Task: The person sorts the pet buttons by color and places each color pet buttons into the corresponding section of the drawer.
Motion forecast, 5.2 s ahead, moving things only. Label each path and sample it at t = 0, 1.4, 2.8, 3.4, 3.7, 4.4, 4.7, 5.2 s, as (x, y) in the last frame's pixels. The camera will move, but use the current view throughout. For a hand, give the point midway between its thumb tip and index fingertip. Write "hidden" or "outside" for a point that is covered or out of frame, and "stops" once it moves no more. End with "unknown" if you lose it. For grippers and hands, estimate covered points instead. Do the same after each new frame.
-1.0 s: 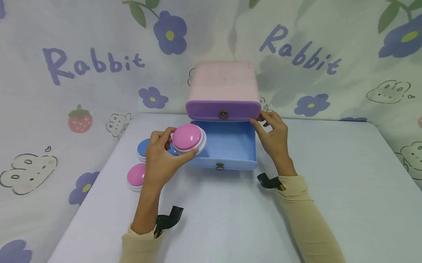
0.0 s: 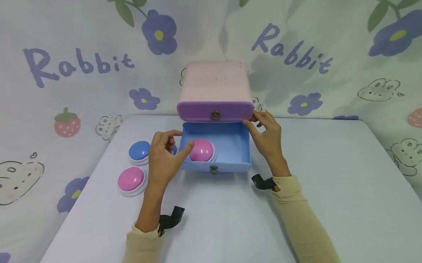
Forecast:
pink pet button: (132, 180) (130, 179) (144, 158) (167, 146) (188, 144) (220, 141) (232, 139) (235, 142)
left hand: (180, 141) (120, 175) (135, 160) (158, 148) (179, 145) (213, 142) (224, 141) (226, 142)

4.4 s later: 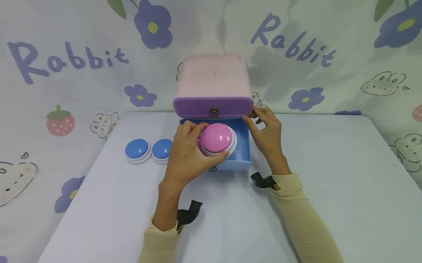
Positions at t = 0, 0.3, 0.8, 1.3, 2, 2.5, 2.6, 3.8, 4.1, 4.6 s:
pink pet button: (218, 140) (230, 138) (233, 141) (230, 150) (230, 150) (230, 150) (230, 150) (230, 150) (230, 150) hidden
light blue drawer: (214, 147) (214, 147) (214, 147) (214, 147) (214, 147) (213, 147) (214, 146) (215, 136) (214, 133) (214, 129)
left hand: (210, 141) (222, 139) (225, 140) (217, 147) (200, 175) (206, 173) (206, 171) (207, 148) (206, 142) (206, 136)

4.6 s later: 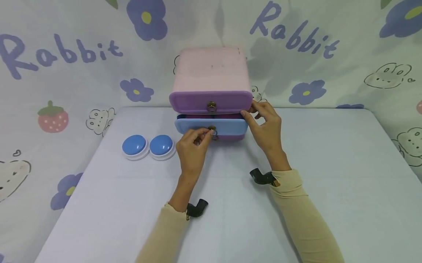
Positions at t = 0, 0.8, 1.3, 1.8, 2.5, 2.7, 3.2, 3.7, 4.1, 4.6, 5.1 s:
purple drawer: (218, 137) (218, 137) (214, 136) (214, 136) (213, 143) (213, 145) (213, 146) (211, 149) (210, 154) (210, 159) (210, 160)
left hand: (203, 132) (204, 127) (205, 138) (204, 141) (203, 152) (203, 156) (204, 158) (201, 163) (199, 174) (199, 186) (185, 185)

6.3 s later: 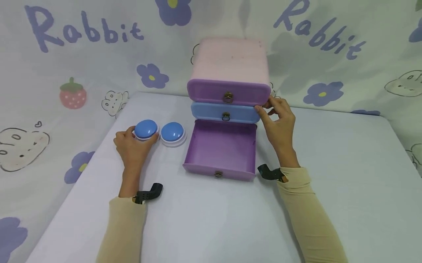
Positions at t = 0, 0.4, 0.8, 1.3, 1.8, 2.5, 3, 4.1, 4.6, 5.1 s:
blue pet button: (146, 130) (143, 131) (145, 130) (170, 132) (195, 138) (213, 155) stops
left hand: (137, 131) (134, 131) (138, 131) (162, 133) (185, 139) (184, 137) (165, 136) (164, 135) (163, 132) (168, 130)

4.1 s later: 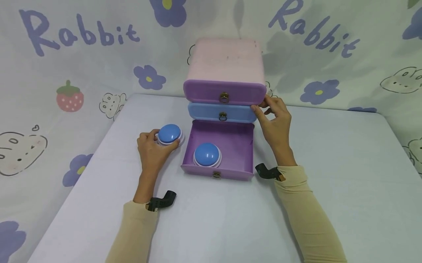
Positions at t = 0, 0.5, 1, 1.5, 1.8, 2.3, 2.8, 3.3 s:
blue pet button: (169, 134) (169, 131) (174, 130) (187, 130) (197, 133) (206, 135) (218, 137) (229, 141)
left hand: (162, 136) (160, 133) (165, 131) (178, 132) (188, 134) (198, 136) (210, 139) (220, 143)

